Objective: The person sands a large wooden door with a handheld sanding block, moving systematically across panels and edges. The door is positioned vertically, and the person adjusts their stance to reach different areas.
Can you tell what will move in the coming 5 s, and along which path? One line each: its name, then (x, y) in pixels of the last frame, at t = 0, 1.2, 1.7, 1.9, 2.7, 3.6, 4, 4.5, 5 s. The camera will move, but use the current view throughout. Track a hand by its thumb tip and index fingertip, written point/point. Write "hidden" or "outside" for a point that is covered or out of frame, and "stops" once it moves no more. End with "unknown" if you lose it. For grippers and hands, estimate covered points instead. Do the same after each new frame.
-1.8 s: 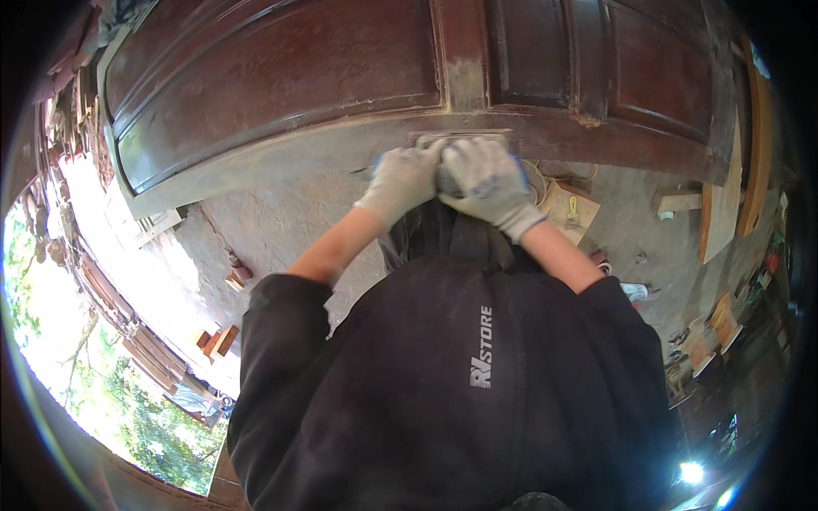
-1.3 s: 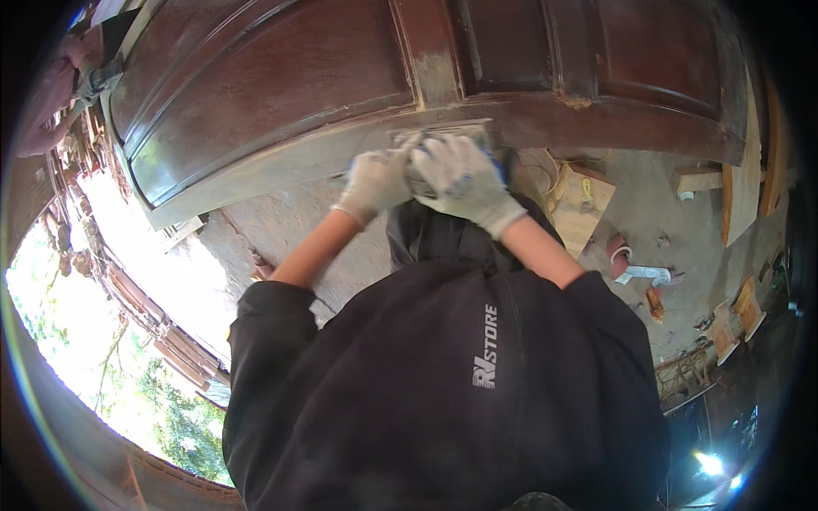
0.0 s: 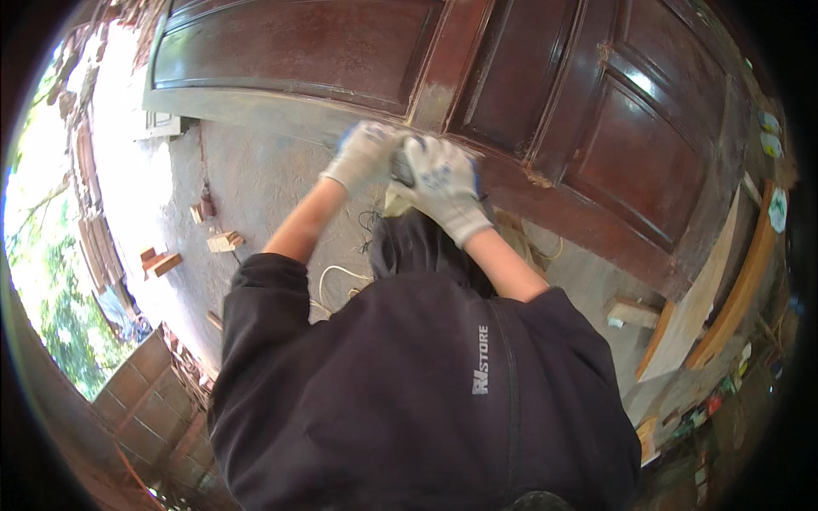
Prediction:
gray and blue corded hand sander: (403, 161) (454, 201) (438, 178) (432, 169) (432, 165) (448, 170) (383, 156) (435, 165) (391, 174)
left hand: (401, 166)/(410, 137) (451, 193)/(447, 190) (430, 174)/(429, 165) (428, 165)/(428, 155) (428, 165)/(432, 153) (439, 168)/(447, 156) (384, 156)/(389, 141) (430, 161)/(437, 150) (385, 172)/(390, 156)
right hand: (398, 182)/(414, 146) (465, 240)/(473, 184) (454, 211)/(462, 157) (454, 203)/(461, 149) (451, 197)/(459, 146) (460, 202)/(469, 151) (407, 184)/(407, 137) (453, 197)/(457, 145) (414, 195)/(408, 152)

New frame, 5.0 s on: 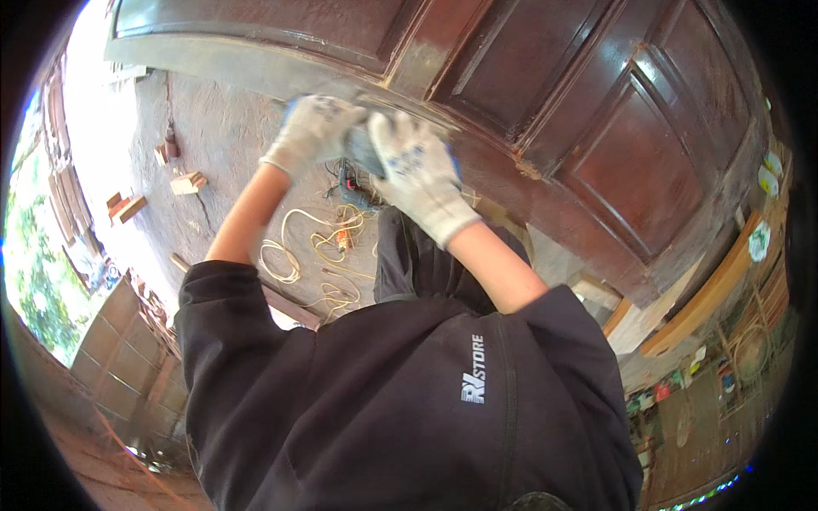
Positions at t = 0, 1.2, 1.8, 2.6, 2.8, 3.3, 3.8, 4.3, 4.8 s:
gray and blue corded hand sander: (358, 138) (403, 157) (486, 197) (442, 186) (374, 132) (441, 167) (574, 263) (398, 114) (457, 133)
left hand: (352, 133)/(361, 115) (391, 143)/(389, 142) (481, 189)/(484, 170) (422, 167)/(404, 165) (325, 104)/(328, 107) (423, 141)/(399, 141) (575, 248)/(543, 234) (361, 86)/(350, 95) (444, 102)/(403, 106)
right hand: (382, 167)/(381, 118) (418, 188)/(402, 141) (499, 222)/(499, 179) (463, 208)/(440, 176) (362, 154)/(342, 122) (450, 193)/(438, 159) (574, 279)/(582, 251) (404, 136)/(376, 103) (465, 157)/(457, 115)

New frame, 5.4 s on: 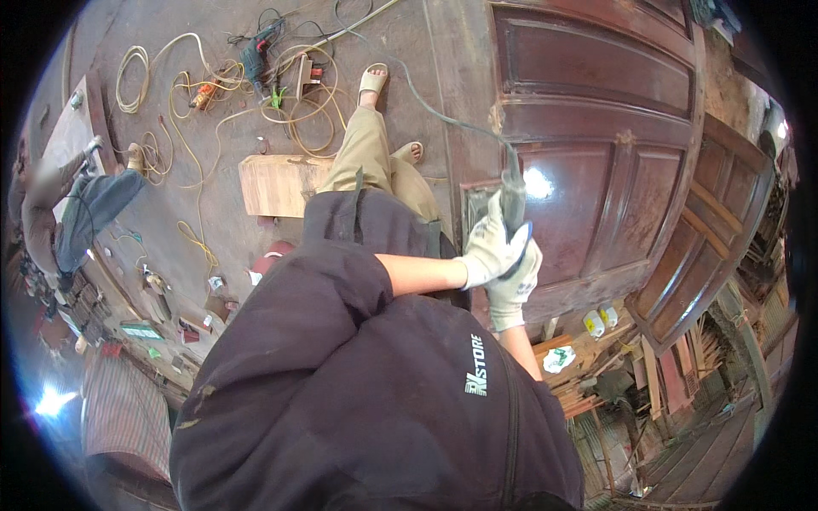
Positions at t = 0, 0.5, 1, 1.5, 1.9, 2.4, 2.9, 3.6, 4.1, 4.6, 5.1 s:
gray and blue corded hand sander: (509, 236) outside (530, 94) (498, 244) (482, 8) (466, 5) (483, 244) outside outside (464, 215) outside
left hand: (526, 224)/(498, 184) outside (557, 79)/(516, 50) (514, 237)/(488, 198) outside outside (498, 235)/(479, 204) outside outside (484, 211)/(478, 198) outside
right hand: (487, 253)/(528, 231) outside (508, 122)/(558, 94) (477, 263)/(518, 243) (468, 27)/outside (458, 17)/outside (471, 272)/(507, 255) (436, 19)/outside outside (450, 226)/(495, 210) (420, 13)/outside

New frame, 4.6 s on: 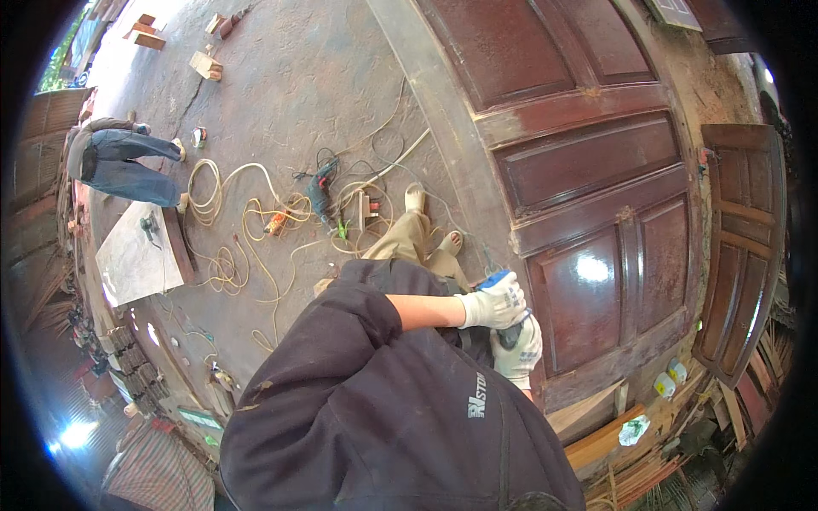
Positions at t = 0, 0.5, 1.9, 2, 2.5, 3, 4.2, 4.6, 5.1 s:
gray and blue corded hand sander: (502, 319) (454, 165) (424, 135) (402, 105) (419, 63) (466, 214) (480, 122) (478, 73) (456, 52)
left hand: (517, 314)/(512, 305) (462, 156)/(450, 151) (423, 133)/(443, 122) (403, 103)/(423, 91) (422, 61)/(423, 57) (471, 202)/(485, 193) (493, 113)/(483, 117) (481, 75)/(481, 75) (456, 51)/(462, 51)
right hand: (493, 329)/(524, 312) (445, 182)/(471, 150) (430, 153)/(435, 113) (413, 119)/(414, 82) (421, 76)/(430, 44) (468, 233)/(488, 195) (469, 138)/(502, 106) (464, 89)/(497, 61) (441, 65)/(470, 36)

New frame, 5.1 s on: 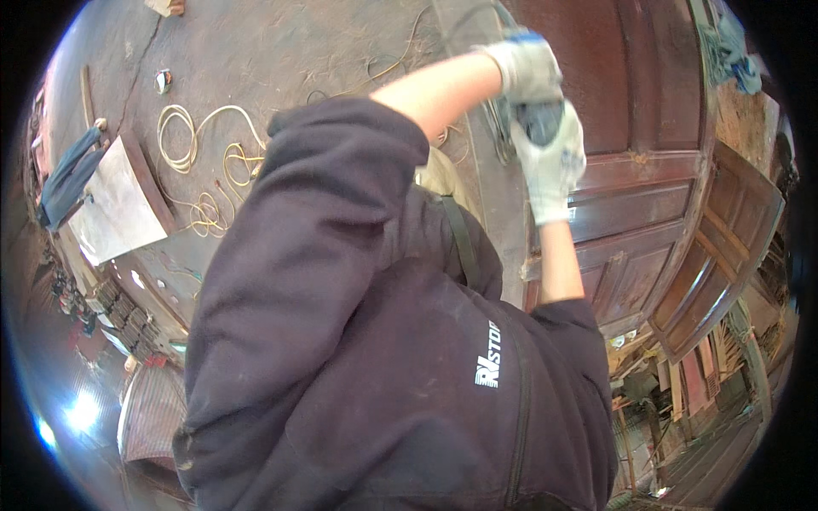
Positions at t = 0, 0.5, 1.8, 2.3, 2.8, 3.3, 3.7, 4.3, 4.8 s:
gray and blue corded hand sander: (533, 102) (530, 220) (485, 168) (496, 144) (514, 231) (471, 54) (511, 82) (504, 78) (504, 82)
left hand: (530, 94)/(535, 92) (533, 205)/(532, 200) (492, 160)/(504, 155) (488, 131)/(504, 121) (509, 220)/(529, 215) (452, 51)/(490, 49) (488, 73)/(507, 64) (482, 70)/(499, 57) (483, 68)/(495, 62)
right hand: (513, 121)/(560, 97) (510, 231)/(554, 217) (479, 192)/(520, 172) (490, 169)/(532, 153) (502, 239)/(542, 234) (465, 67)/(510, 66) (505, 94)/(545, 108) (502, 87)/(540, 102) (499, 103)/(537, 114)

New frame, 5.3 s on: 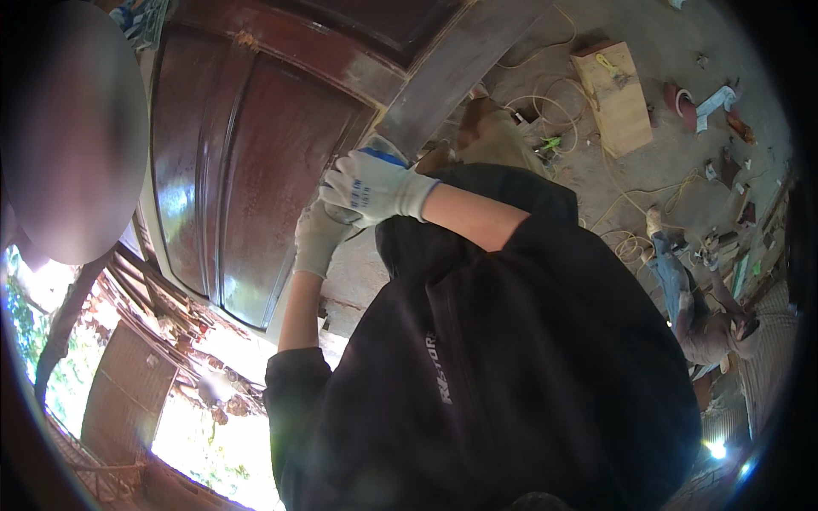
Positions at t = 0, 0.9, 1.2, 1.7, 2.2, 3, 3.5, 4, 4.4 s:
gray and blue corded hand sander: (345, 202) (402, 166) (435, 131) (335, 249) (307, 253) (325, 228) (287, 318) (279, 325) (297, 306)
left hand: (358, 216)/(335, 202) (411, 174)/(382, 147) (436, 149)/(405, 113) (353, 255)/(326, 242) (326, 216)/(325, 220) (306, 242)/(296, 240) (271, 326)/(275, 318) (268, 335)/(271, 325) (277, 307)/(281, 301)
right hand: (353, 217)/(334, 192) (410, 183)/(383, 155) (450, 145)/(413, 113) (346, 258)/(311, 258) (321, 267)/(278, 261) (352, 206)/(311, 207) (296, 313)/(275, 312) (287, 323)/(267, 322) (306, 307)/(279, 300)

